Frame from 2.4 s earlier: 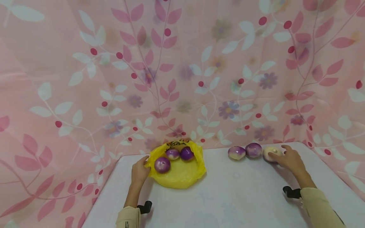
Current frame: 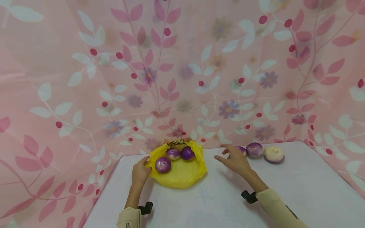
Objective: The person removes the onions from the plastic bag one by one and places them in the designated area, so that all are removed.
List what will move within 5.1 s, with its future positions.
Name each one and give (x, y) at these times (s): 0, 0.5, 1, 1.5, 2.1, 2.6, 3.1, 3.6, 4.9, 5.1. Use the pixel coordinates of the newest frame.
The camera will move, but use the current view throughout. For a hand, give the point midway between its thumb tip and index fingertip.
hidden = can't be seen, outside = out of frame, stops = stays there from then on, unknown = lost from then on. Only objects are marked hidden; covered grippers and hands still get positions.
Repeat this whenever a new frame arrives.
right hand: (217, 152) (205, 154) (191, 157) (178, 159) (169, 162) (166, 162) (163, 164) (162, 166) (167, 164) (169, 162)

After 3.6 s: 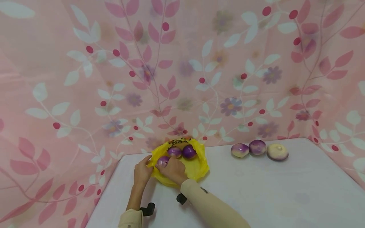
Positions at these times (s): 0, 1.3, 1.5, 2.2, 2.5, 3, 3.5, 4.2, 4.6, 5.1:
large round light purple onion: (164, 164) (169, 164) (170, 164) (179, 159) (187, 158) (196, 158) (211, 158) (229, 161) (237, 164) (243, 165)
right hand: (163, 165) (169, 163) (170, 162) (177, 159) (185, 158) (195, 159) (209, 160) (227, 162) (235, 164) (240, 164)

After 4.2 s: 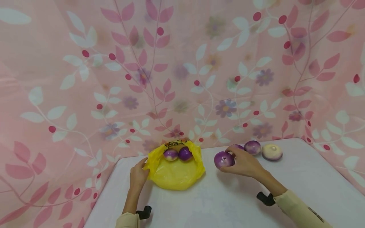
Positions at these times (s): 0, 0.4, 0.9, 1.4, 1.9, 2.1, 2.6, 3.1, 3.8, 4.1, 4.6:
large round light purple onion: (224, 161) (231, 164) (237, 165) (239, 165) stops
right hand: (223, 163) (230, 164) (236, 164) (238, 164) (240, 165) (240, 161) (229, 154) (204, 152) (184, 152) (179, 154) (178, 157)

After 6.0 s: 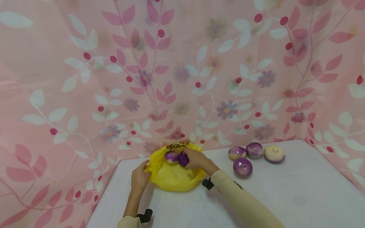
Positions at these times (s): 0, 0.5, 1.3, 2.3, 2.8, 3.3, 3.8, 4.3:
dark purple onion: (184, 160) (183, 163) (181, 165) (190, 161) (205, 158) (224, 155) (241, 155) (255, 158)
right hand: (182, 162) (180, 166) (178, 168) (186, 163) (202, 160) (220, 157) (237, 156) (251, 158)

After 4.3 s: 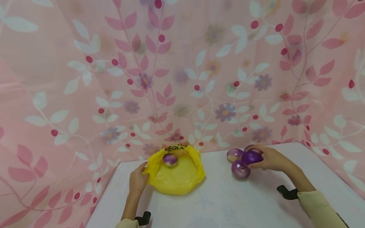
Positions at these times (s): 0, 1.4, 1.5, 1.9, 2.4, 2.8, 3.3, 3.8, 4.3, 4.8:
dark purple onion: (252, 159) (261, 166) stops
right hand: (248, 159) (257, 168) (257, 168) (259, 168) (255, 163) (239, 158) (223, 155) (204, 154) (190, 153) (180, 152)

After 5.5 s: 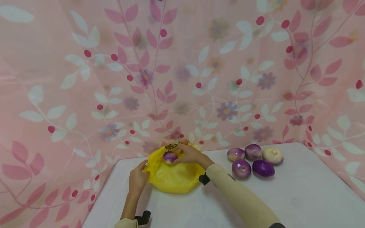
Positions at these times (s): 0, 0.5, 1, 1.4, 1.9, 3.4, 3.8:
right hand: (172, 156) (169, 162) (170, 166) (169, 165) (167, 166) stops

